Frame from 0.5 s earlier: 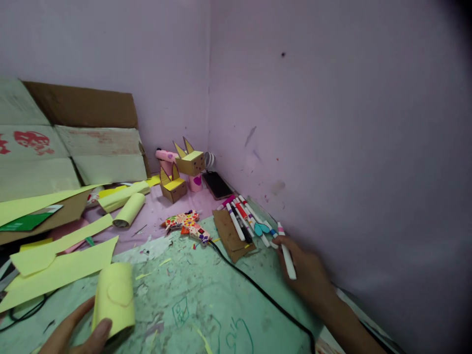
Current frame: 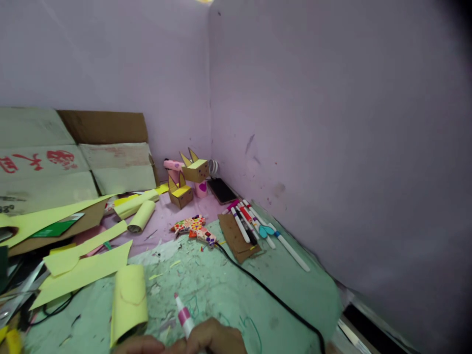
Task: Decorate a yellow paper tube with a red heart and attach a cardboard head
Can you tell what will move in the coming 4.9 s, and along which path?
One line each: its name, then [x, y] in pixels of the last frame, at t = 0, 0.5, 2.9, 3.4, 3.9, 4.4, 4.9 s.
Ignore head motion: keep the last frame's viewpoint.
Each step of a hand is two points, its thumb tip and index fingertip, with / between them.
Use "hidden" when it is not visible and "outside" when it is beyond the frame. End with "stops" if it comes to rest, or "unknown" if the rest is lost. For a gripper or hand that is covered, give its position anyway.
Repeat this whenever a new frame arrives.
white marker with pink band: [270, 283] [229, 339] [243, 201] [242, 203] [241, 205] stops
white cap of pink marker: hidden [153, 349] [233, 192] [232, 194] [231, 195] stops
white marker with red band: hidden hidden hidden [273, 199] [214, 298] outside outside
white cap of red marker: hidden hidden hidden hidden [187, 265] [129, 348] [129, 350]

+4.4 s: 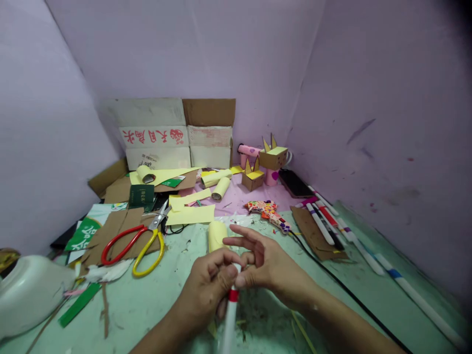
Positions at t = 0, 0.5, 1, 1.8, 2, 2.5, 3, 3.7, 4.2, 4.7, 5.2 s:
white marker with red band: [231, 317] [257, 286] [277, 297] [268, 270] [270, 258] [268, 261] [262, 266] [261, 267] [253, 292] [249, 296] [249, 295]
white cap of red marker: [237, 271] [232, 273] [206, 258] [198, 268] [199, 267] [199, 266] [202, 262] [203, 265] [199, 262] stops
left hand: [244, 263]/[241, 272] [226, 270]/[233, 276] [197, 256]/[202, 268] [199, 233]/[200, 238] [214, 239]/[209, 249] [193, 273]/[200, 262] [203, 265]/[201, 266] [206, 268]/[203, 267] [201, 265]/[199, 264] [201, 261]/[200, 263] [200, 259]/[199, 264]
right hand: [230, 288]/[227, 229] [236, 276]/[246, 303] [251, 280]/[272, 303] [250, 244]/[254, 265] [252, 238]/[255, 255] [249, 240]/[250, 255] [245, 252]/[242, 270] [244, 270]/[236, 274] [246, 299]/[244, 304] [239, 300]/[240, 308] [238, 299]/[242, 306]

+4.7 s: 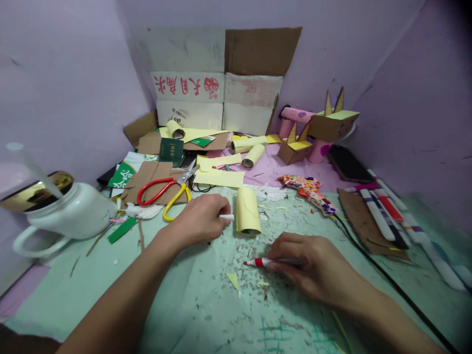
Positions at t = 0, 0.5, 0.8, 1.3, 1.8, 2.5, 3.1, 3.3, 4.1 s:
yellow paper tube with drawn outline: [248, 210] [248, 210] [248, 210] [248, 210] [248, 210] [250, 209] [270, 216] [266, 215] [269, 222]
white marker with red band: [277, 263] [276, 262] [276, 261] [275, 261] [276, 262] [276, 261] [300, 217] [309, 220] [338, 220]
left hand: [227, 219]/[226, 222] [225, 218]/[224, 222] [225, 218]/[222, 222] [224, 213]/[224, 211] [228, 199]/[227, 203] [254, 221]/[241, 196] [283, 233]/[271, 217] [286, 233]/[271, 219] [287, 239]/[271, 226]
right hand: [265, 263]/[265, 270] [264, 262]/[266, 269] [266, 263]/[268, 269] [274, 271]/[272, 263] [274, 265]/[277, 267] [273, 264]/[277, 270] [295, 208]/[284, 214] [305, 204]/[294, 201] [315, 214]/[303, 215]

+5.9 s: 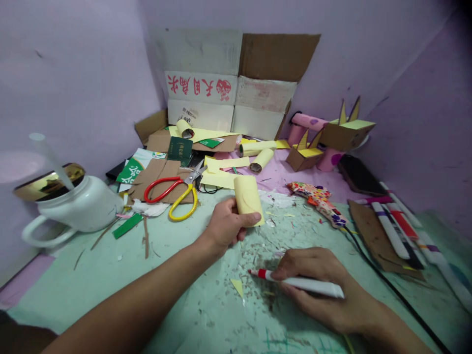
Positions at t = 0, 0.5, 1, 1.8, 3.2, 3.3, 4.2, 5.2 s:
yellow paper tube with drawn outline: [249, 201] [253, 206] [274, 228] [276, 228] [275, 229] [275, 229] [278, 231] [275, 228]
white marker with red band: [298, 282] [299, 267] [365, 252] [343, 243] [342, 248] [339, 246] [337, 239] [333, 237]
left hand: [262, 215]/[252, 211] [269, 222]/[255, 214] [297, 252]/[279, 237] [300, 251]/[279, 237] [296, 254]/[277, 238] [296, 254]/[277, 238] [302, 253]/[281, 235] [292, 246]/[277, 237]
right hand: [281, 283]/[272, 286] [285, 262]/[283, 269] [329, 239]/[324, 240] [318, 235]/[309, 235] [315, 237]/[308, 240] [315, 238]/[309, 239] [315, 231]/[309, 232] [311, 236]/[305, 233]

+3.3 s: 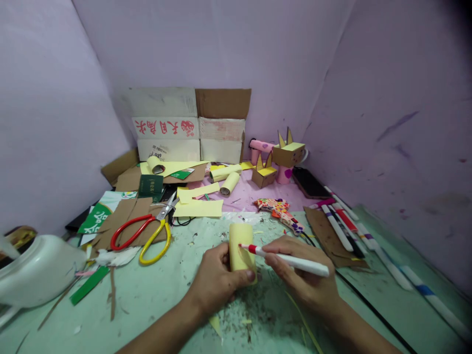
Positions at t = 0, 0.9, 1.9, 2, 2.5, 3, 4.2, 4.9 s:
white marker with red band: [285, 259] [286, 251] [283, 251] [282, 253] [283, 248] [284, 248] [285, 252] [283, 255]
left hand: [260, 273]/[248, 260] [260, 273]/[250, 257] [252, 268]/[247, 259] [251, 267]/[247, 259] [248, 264]/[246, 257] [248, 262]/[245, 257] [250, 270]/[246, 250] [249, 268]/[244, 253]

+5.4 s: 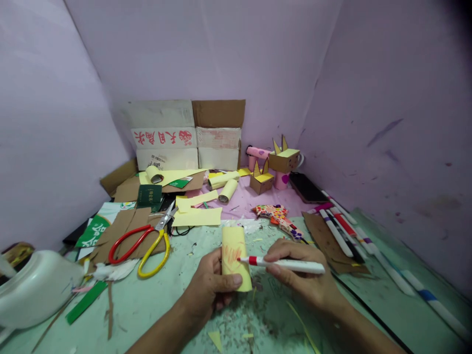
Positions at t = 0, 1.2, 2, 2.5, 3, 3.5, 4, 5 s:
left hand: [246, 277]/[243, 263] [244, 275]/[242, 264] [250, 275]/[241, 264] [253, 274]/[241, 264] [253, 273]/[240, 262] [248, 279]/[243, 262] [249, 281]/[243, 262] [252, 286]/[246, 265]
right hand: [269, 262]/[266, 263] [271, 260]/[267, 258] [269, 261]/[266, 261] [265, 261]/[261, 261] [265, 264]/[261, 263] [267, 264]/[263, 265] [265, 267]/[260, 268] [263, 271]/[258, 270]

